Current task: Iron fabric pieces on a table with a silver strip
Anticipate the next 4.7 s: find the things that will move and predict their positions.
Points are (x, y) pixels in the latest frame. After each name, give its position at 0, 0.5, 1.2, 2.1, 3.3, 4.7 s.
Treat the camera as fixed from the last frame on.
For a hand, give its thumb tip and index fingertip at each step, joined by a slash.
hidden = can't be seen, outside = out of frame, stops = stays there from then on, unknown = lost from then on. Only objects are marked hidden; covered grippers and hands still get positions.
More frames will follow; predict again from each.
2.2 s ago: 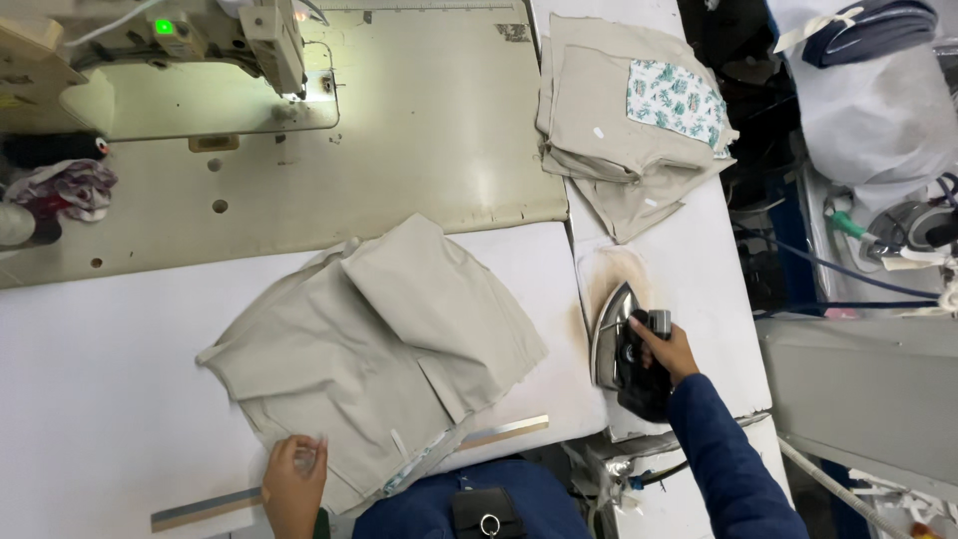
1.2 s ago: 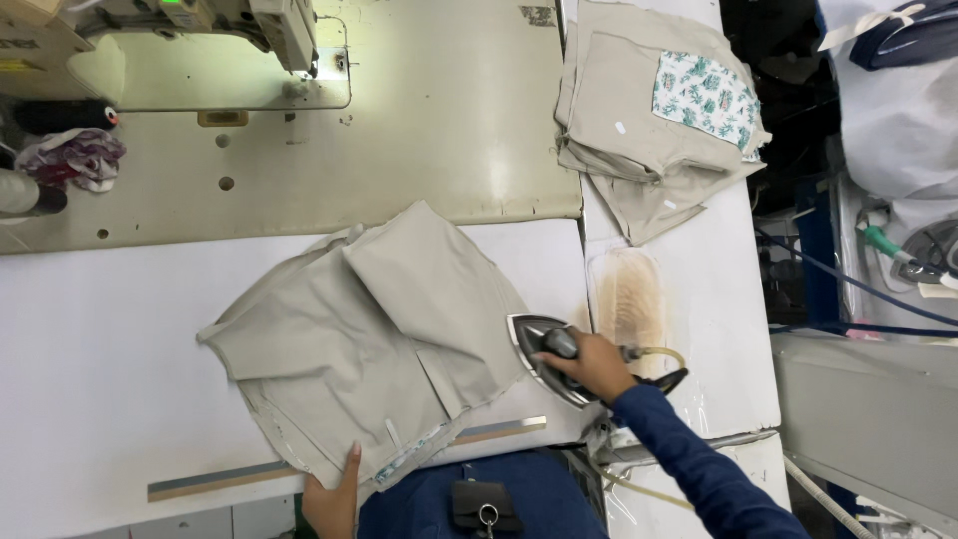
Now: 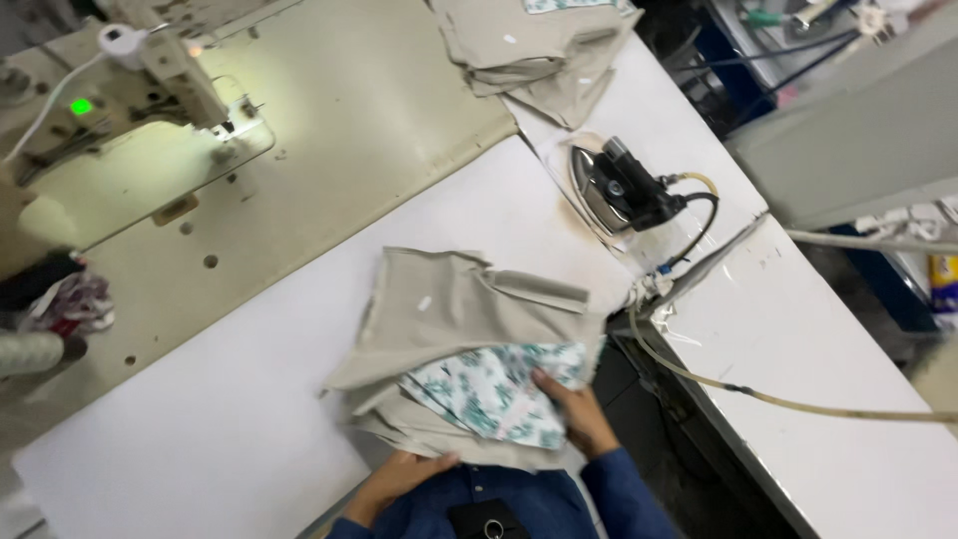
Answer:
beige shorts piece with floral pockets: (467, 362) (794, 499) (799, 272) hidden hidden hidden
stack of beige fabric pieces: (536, 45) (536, 45) (536, 45) (526, 28) (175, 475) (172, 505)
beige shorts piece with floral pockets: (536, 27) (536, 27) (536, 27) (527, 26) (195, 446) (161, 538)
left hand: (457, 453)/(459, 440) (407, 345)/(408, 334) (489, 199)/(479, 185) (484, 204)/(474, 193) outside outside
right hand: (534, 379)/(531, 368) (861, 506)/(878, 521) (563, 90)/(567, 82) (572, 33)/(568, 42) outside/(109, 480) (245, 462)/(235, 463)

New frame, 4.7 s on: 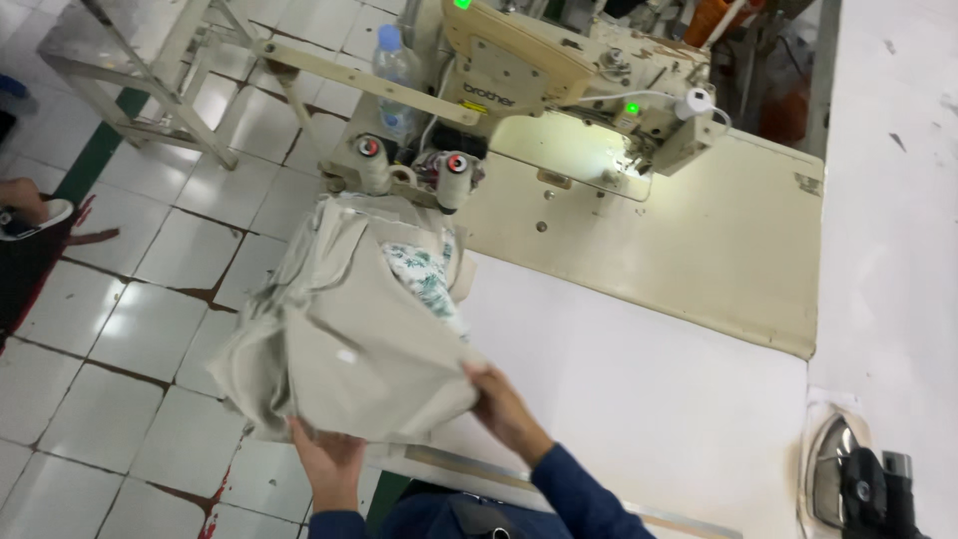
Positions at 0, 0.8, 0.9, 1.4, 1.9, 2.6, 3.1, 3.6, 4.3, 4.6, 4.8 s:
black and silver steam iron: (856, 482) (856, 482) (856, 482) (856, 482) (856, 482) (856, 482) (856, 482) (859, 489) outside outside outside
beige shorts piece with floral pockets: (367, 347) (753, 337) (702, 341) (611, 377) stops
long silver strip: (569, 491) (569, 491) (569, 491) (569, 492) (637, 479) (616, 448) (617, 450) (627, 453) stops
left hand: (282, 415)/(322, 384) (481, 304)/(429, 287) (454, 339)/(412, 335) (426, 431)/(422, 430) (615, 476)/(608, 473) (683, 496)/(695, 496) (718, 501)/(715, 501) (722, 506)/(724, 511) (719, 501)/(718, 504) (664, 487)/(659, 479) (645, 475)/(637, 469)
right hand: (467, 371)/(454, 361) outside outside (706, 498)/(710, 477) (758, 529)/(748, 517) (724, 511)/(728, 502) (726, 516)/(734, 511) (855, 466)/(897, 471) outside outside outside/(713, 535)

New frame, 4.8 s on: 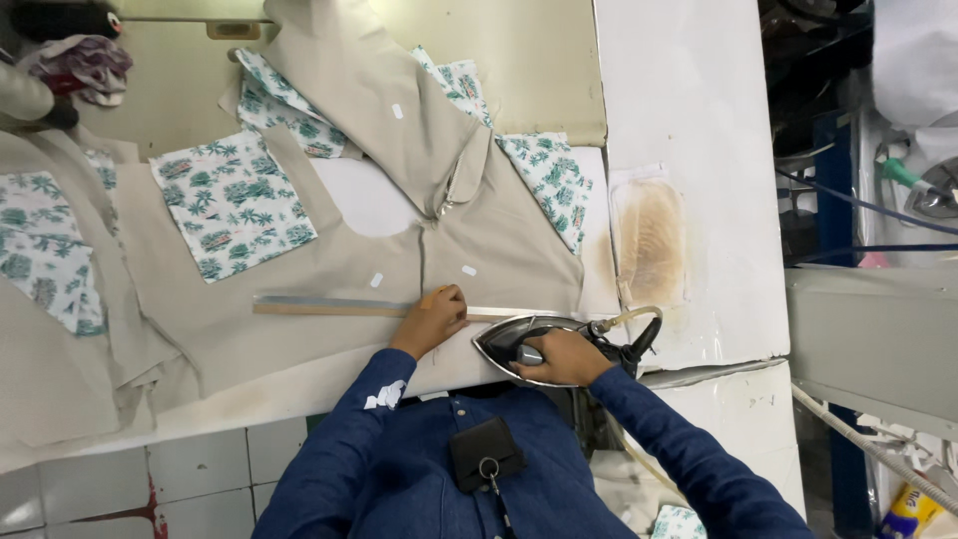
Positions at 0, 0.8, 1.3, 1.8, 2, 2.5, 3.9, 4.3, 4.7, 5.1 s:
black and silver steam iron: (540, 352) (516, 350) (465, 346) (434, 347) (412, 350) (362, 356) (307, 371) (279, 379) (239, 387) (231, 390)
long silver strip: (434, 311) (439, 313) (425, 314) (428, 311) (428, 311) (419, 308) (332, 326) (315, 332) stops
left hand: (468, 324)/(458, 322) (429, 321)/(424, 324) (400, 318)/(393, 305) (355, 340)/(346, 340) (353, 339)/(344, 341) (306, 349)/(298, 353) (245, 371)/(237, 375) (214, 379)/(203, 389) (208, 377)/(206, 384) (71, 449)/(72, 448)
right hand: (506, 364)/(524, 353) (483, 362)/(505, 352) (427, 357)/(445, 342) (401, 373)/(422, 357) (377, 376)/(403, 361) (332, 384)/(362, 366) (284, 407)/(315, 386) (252, 407)/(287, 388) (207, 428)/(249, 397) (194, 429)/(241, 395)

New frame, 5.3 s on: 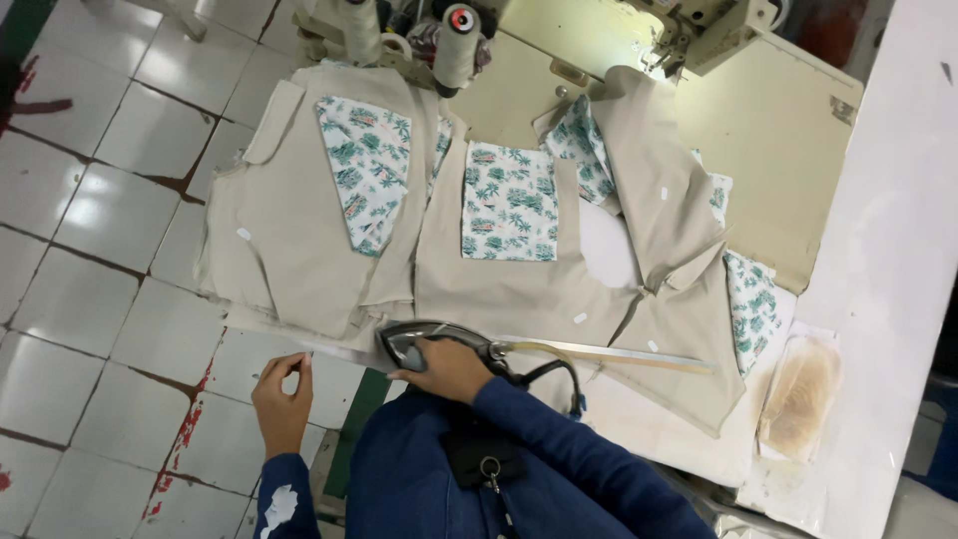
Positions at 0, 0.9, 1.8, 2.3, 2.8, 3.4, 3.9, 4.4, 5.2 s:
black and silver steam iron: (440, 356) (745, 495) (811, 433) stops
beige shorts piece with floral pockets: (611, 295) (611, 295) (597, 294) (607, 284) (595, 278) (654, 322) (747, 318) (633, 320) (584, 262)
long silver strip: (551, 347) (545, 356) (539, 413) stops
left hand: (307, 363)/(307, 357) (561, 354)/(555, 353) (552, 355)/(550, 347) (440, 248)/(450, 244) (469, 267)/(470, 269) (709, 313)/(699, 312) (664, 210)/(658, 195) (533, 213)/(507, 211) (450, 249)/(444, 263)
right hand: (390, 377)/(419, 362) (762, 459)/(750, 484) (646, 273)/(657, 244) (511, 225)/(502, 222) (492, 287)/(483, 272) (633, 399)/(622, 385) (837, 465)/(825, 444) (890, 340)/(904, 359) (705, 337)/(718, 346)

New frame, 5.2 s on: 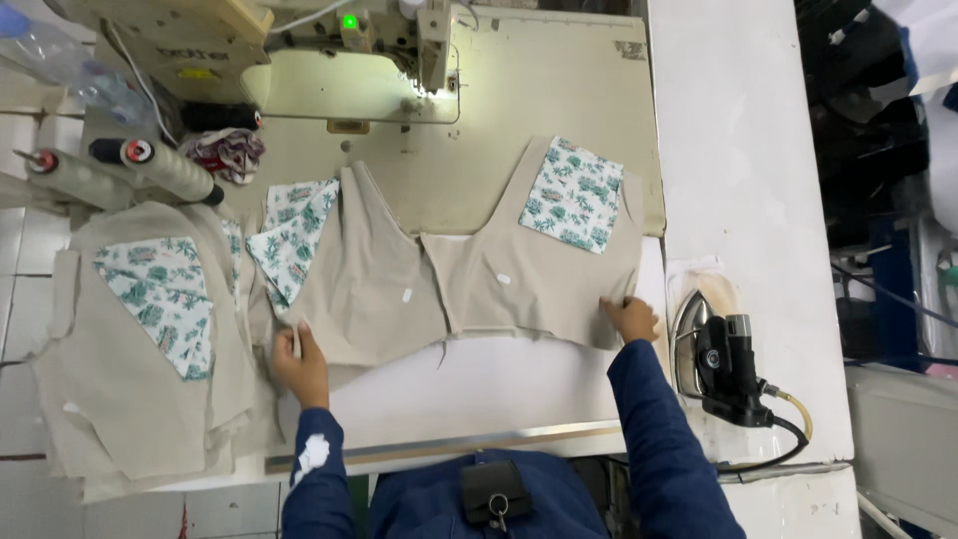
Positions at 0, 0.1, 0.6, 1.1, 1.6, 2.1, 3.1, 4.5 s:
black and silver steam iron: (717, 361) (717, 361) (717, 361) (717, 361) (717, 361) (717, 361) (717, 361) (674, 438)
beige shorts piece with floral pockets: (449, 277) (448, 280) (463, 328) stops
long silver strip: (449, 446) (449, 446) (428, 443) (420, 393) (466, 386) stops
left hand: (297, 323)/(298, 338) (272, 314)/(277, 326) (376, 386)/(349, 370) (404, 399)/(388, 395) (460, 374)/(461, 371) (507, 391)/(498, 384) (613, 407)/(606, 404) (572, 406)/(565, 400)
right hand: (601, 299)/(622, 301) (632, 282)/(639, 287) (565, 411)/(569, 390) (524, 392)/(518, 384) (614, 406)/(618, 392) (616, 404)/(625, 398) (621, 410)/(630, 395) (650, 457)/(662, 445)

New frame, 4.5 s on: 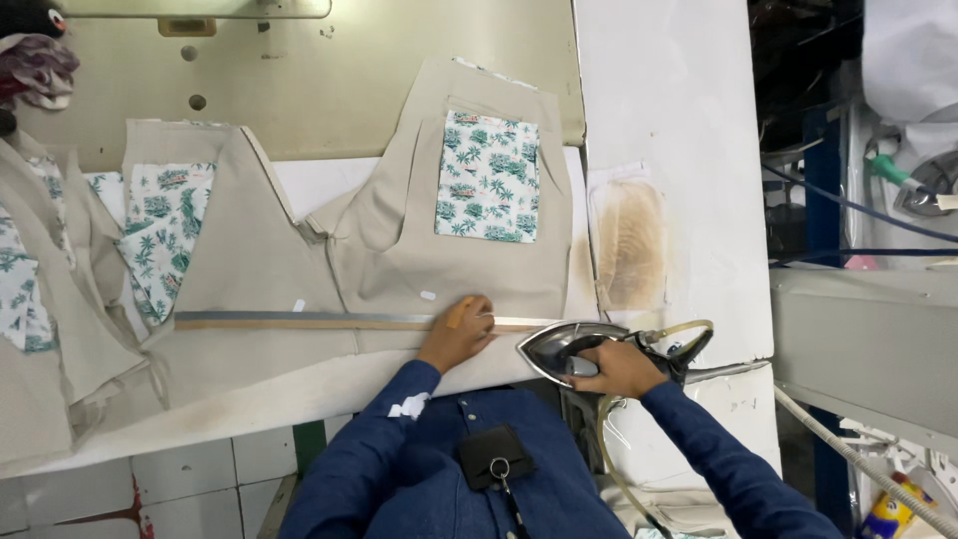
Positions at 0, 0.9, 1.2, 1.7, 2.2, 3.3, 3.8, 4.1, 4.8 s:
black and silver steam iron: (587, 358) (465, 363) (460, 365) (408, 362) (390, 363) (377, 370) (328, 377) (288, 387) (254, 395)
long silver strip: (374, 322) (371, 336) (373, 336) (358, 338) (365, 333) (284, 357) (277, 357) (276, 357) (260, 361)
left hand: (491, 337)/(483, 332) (385, 342)/(377, 340) (359, 348)/(352, 350) (334, 351)/(314, 340) (312, 358)/(296, 360) (291, 367)/(281, 366) (256, 375)/(243, 377) (229, 378)/(216, 380) (188, 385)/(176, 392)
right hand: (561, 379)/(577, 365) (431, 387)/(453, 371) (423, 391)/(450, 378) (354, 388)/(391, 374) (347, 401)/(382, 381) (332, 409)/(368, 389) (271, 411)/(313, 392) (224, 430)/(271, 404) (187, 452)/(234, 411)

